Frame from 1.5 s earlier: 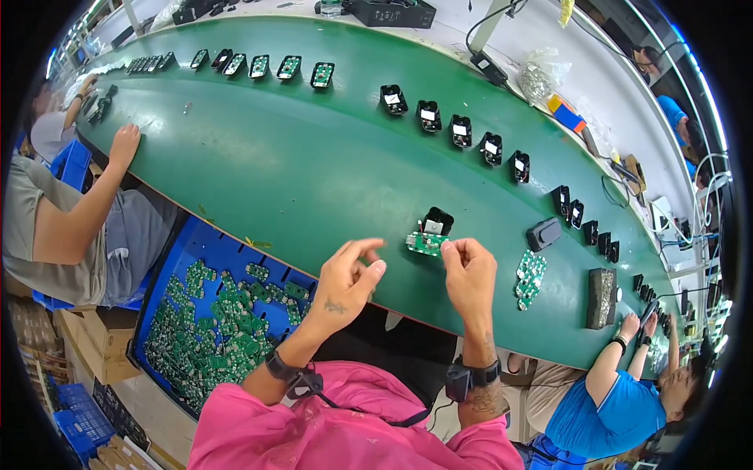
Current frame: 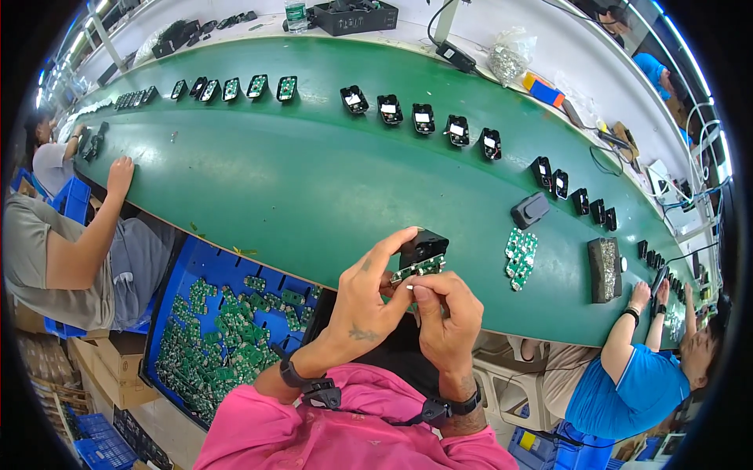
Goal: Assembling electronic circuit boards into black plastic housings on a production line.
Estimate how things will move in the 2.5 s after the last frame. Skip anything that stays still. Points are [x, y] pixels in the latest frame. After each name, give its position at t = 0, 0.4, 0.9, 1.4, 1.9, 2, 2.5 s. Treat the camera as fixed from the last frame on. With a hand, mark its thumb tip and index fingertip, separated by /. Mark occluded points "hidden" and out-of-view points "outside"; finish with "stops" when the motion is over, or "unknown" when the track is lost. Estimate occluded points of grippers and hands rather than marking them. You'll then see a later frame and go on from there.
black plastic housing: [425, 246] [429, 246] [443, 253] [446, 258] [447, 259] [446, 260] [453, 265]
green circuit board: [419, 269] [423, 273] [430, 284] [436, 284] [441, 285] [440, 285] [443, 294]
left hand: [404, 281]/[411, 230] [411, 285]/[410, 232] [420, 289]/[429, 245] [424, 293]/[443, 255] [426, 297]/[432, 244] [427, 298]/[434, 246] [430, 299]/[449, 255]
right hand: [412, 288]/[416, 283] [430, 292]/[434, 293] [440, 294]/[445, 295] [442, 299]/[447, 298] [450, 301]/[453, 298] [449, 302]/[452, 300] [452, 307]/[453, 303]

